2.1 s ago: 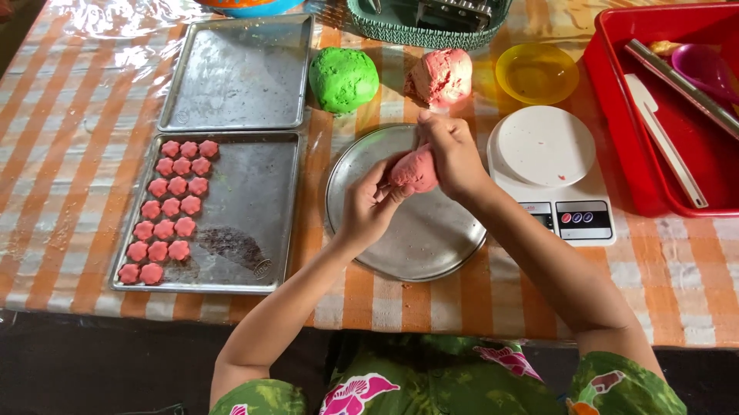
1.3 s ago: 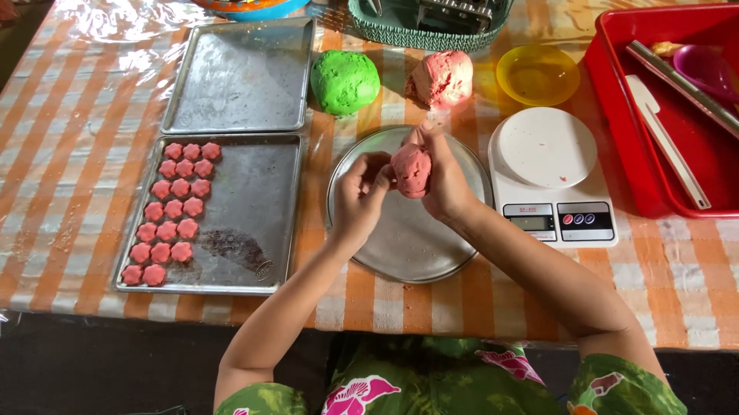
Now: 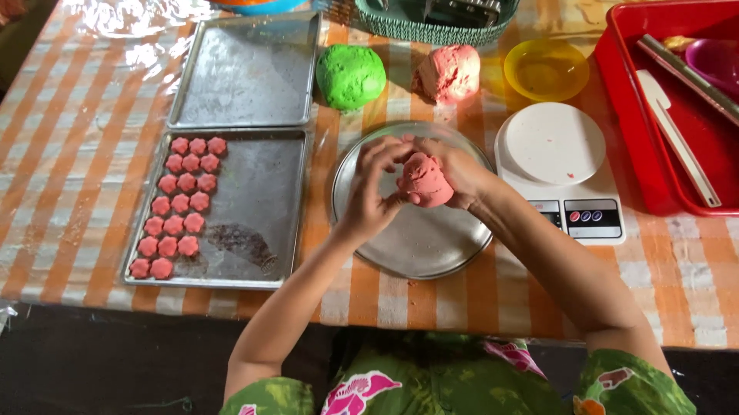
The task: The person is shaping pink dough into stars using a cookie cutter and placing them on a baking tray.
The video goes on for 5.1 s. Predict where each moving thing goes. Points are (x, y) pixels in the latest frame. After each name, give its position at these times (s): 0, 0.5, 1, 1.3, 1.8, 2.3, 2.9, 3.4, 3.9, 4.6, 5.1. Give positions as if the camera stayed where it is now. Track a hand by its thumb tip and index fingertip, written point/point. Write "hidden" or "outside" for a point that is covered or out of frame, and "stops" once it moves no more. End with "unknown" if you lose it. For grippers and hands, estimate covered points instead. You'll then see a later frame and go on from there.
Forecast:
small piece of pink dough: (424, 181) (397, 163) (397, 181) (374, 162) (390, 164) (398, 195) (390, 196) (403, 164) (399, 187) (376, 205) (414, 170)
left hand: (421, 200)/(409, 147) (399, 171)/(382, 159) (377, 165)/(402, 169) (360, 157)/(364, 158) (384, 166)/(384, 145) (364, 159)/(384, 192) (367, 161)/(373, 134) (410, 175)/(409, 171) (379, 160)/(411, 189) (327, 152)/(362, 135) (372, 286)/(419, 273)
right hand: (406, 131)/(403, 155) (417, 128)/(406, 141) (425, 151)/(423, 152) (399, 134)/(401, 128) (405, 147)/(395, 130) (398, 145)/(397, 189) (384, 165)/(381, 188) (399, 139)/(413, 155) (399, 155)/(416, 182) (372, 176)/(370, 210) (396, 153)/(403, 178)

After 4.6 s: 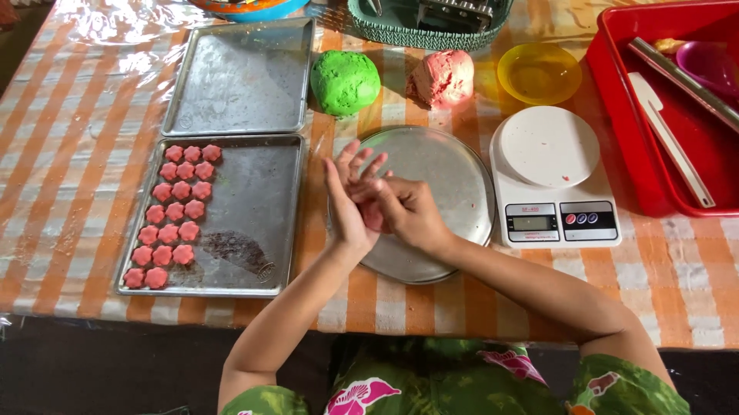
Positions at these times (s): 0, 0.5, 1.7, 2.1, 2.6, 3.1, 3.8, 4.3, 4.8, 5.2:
small piece of pink dough: (373, 211) (410, 175) hidden (406, 191) (425, 195) hidden hidden (414, 221) (418, 220) hidden
left hand: (323, 158)/(358, 141) (370, 296)/(417, 281) (394, 263)/(351, 214) (396, 263)/(351, 211) (397, 268)/(356, 213) (389, 272)/(356, 212) (396, 270)/(357, 218) stops
right hand: (368, 182)/(366, 216) (392, 158)/(399, 183) (364, 203)/(366, 160) (356, 179)/(355, 139) (417, 186)/(396, 152) (369, 258)/(349, 225) (347, 264)/(324, 218) (347, 190)/(346, 148) (380, 201)/(371, 163) (381, 241)/(366, 214)

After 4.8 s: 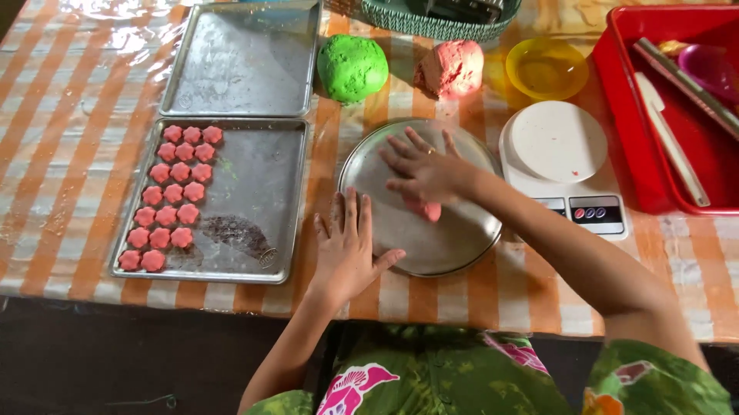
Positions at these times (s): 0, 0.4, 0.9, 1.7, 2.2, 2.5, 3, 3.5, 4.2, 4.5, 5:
small piece of pink dough: (425, 206) hidden hidden hidden (411, 186) stops
steel rolling pin: (691, 89) (691, 89) (691, 89) (691, 89) (691, 89) (691, 89) (697, 97) (665, 19) (409, 175) (412, 192) (410, 179)
left hand: (405, 252)/(366, 199) (403, 254)/(363, 200) (398, 248)/(358, 199) (400, 248)/(357, 196) (395, 249)/(354, 193) (395, 251)/(353, 194) (393, 251)/(351, 195) (369, 220)/(345, 232) (380, 192)/(368, 174) (380, 226)/(380, 180) (391, 188)/(379, 164)
right hand: (387, 186)/(378, 148) (389, 226)/(374, 197) (405, 192)/(407, 187) (359, 181)/(353, 156) (634, 94)/(662, 120) (655, 132)/(676, 130) (726, 152)/outside (682, 103)/(696, 79) (446, 177)/(462, 168) (454, 210)/(449, 171) (426, 177)/(426, 133)

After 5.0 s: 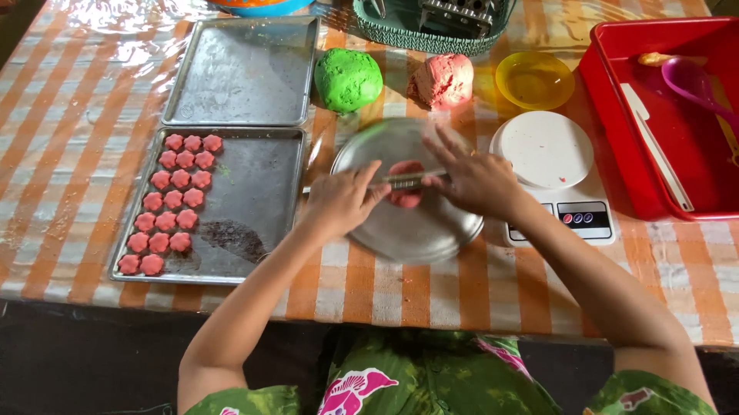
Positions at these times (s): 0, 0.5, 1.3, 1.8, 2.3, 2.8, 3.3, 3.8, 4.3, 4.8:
small piece of pink dough: (405, 184) (405, 184) (405, 184) (405, 184) (405, 184) (405, 184) (412, 167) (418, 140) (407, 169) (407, 169)
steel rolling pin: (406, 181) (407, 156) (402, 148) (405, 164) (410, 179) (414, 198) (430, 201) (406, 237) (401, 236) (401, 184)
left hand: (389, 191)/(378, 170) (392, 140)/(376, 135) (370, 129)/(370, 123) (376, 150)/(371, 137) (379, 192)/(371, 159) (398, 261)/(372, 187) (411, 167)/(406, 129) (429, 127)/(416, 120) (386, 181)/(397, 160) (392, 197)/(376, 168)
right hand: (423, 181)/(423, 139) (417, 142)/(421, 133) (434, 124)/(440, 122) (431, 148)/(440, 143) (440, 186)/(444, 163) (434, 249)/(444, 182) (467, 216)/(454, 194) (465, 233)/(449, 219) (466, 230)/(461, 219) (434, 196)/(438, 165)

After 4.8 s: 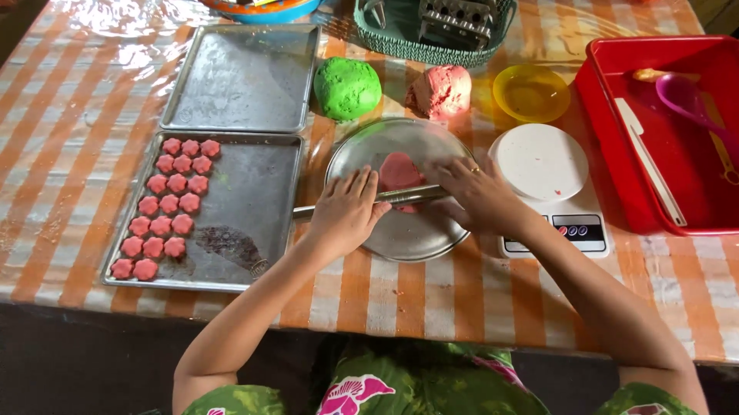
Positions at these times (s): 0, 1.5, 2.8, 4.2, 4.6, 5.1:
steel rolling pin: (398, 197) (395, 158) (397, 202) (397, 158) (397, 146) (394, 160)
left hand: (389, 208)/(373, 178) (351, 104)/(356, 90) (369, 219)/(364, 184) (343, 103)/(347, 82) (328, 69)/(338, 49) (352, 116)/(345, 79)
right hand: (431, 208)/(435, 177) (412, 107)/(431, 66) (438, 209)/(431, 179) (429, 91)/(461, 59) (432, 71)/(459, 36) (423, 121)/(442, 75)

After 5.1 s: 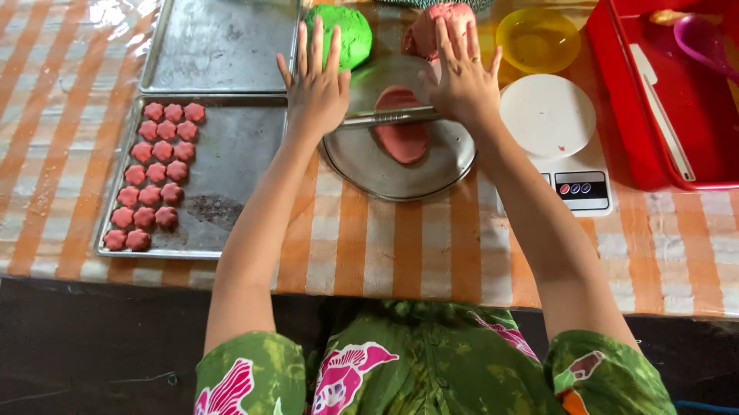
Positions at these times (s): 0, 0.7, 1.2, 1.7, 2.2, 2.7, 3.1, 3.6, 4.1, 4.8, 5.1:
small piece of pink dough: (401, 127) (401, 127) (404, 128) (404, 136) (416, 103) (415, 129) (413, 131) (414, 123) (396, 122) stops
steel rolling pin: (390, 116) (395, 148) (396, 182) (381, 230) (374, 231) (372, 231) (382, 228) (376, 229) (376, 229) (399, 101) (400, 98)
left hand: (344, 68)/(334, 26) (355, 143)/(343, 122) (387, 132)/(382, 96) (411, 116)/(402, 101) (414, 57)/(421, 58) (409, 132)/(407, 115) (432, 103)/(427, 79) (425, 107)/(435, 91) (398, 73)/(403, 65) (371, 149)/(380, 114) (396, 150)/(391, 146)
right hand: (420, 72)/(441, 17) (427, 144)/(438, 109) (450, 189)/(447, 180) (423, 234)/(419, 212) (428, 231)/(426, 223) (420, 232)/(422, 213) (420, 233)/(417, 209) (422, 229)/(423, 215) (424, 230)/(419, 215) (454, 121)/(451, 101) (456, 120)/(452, 98)

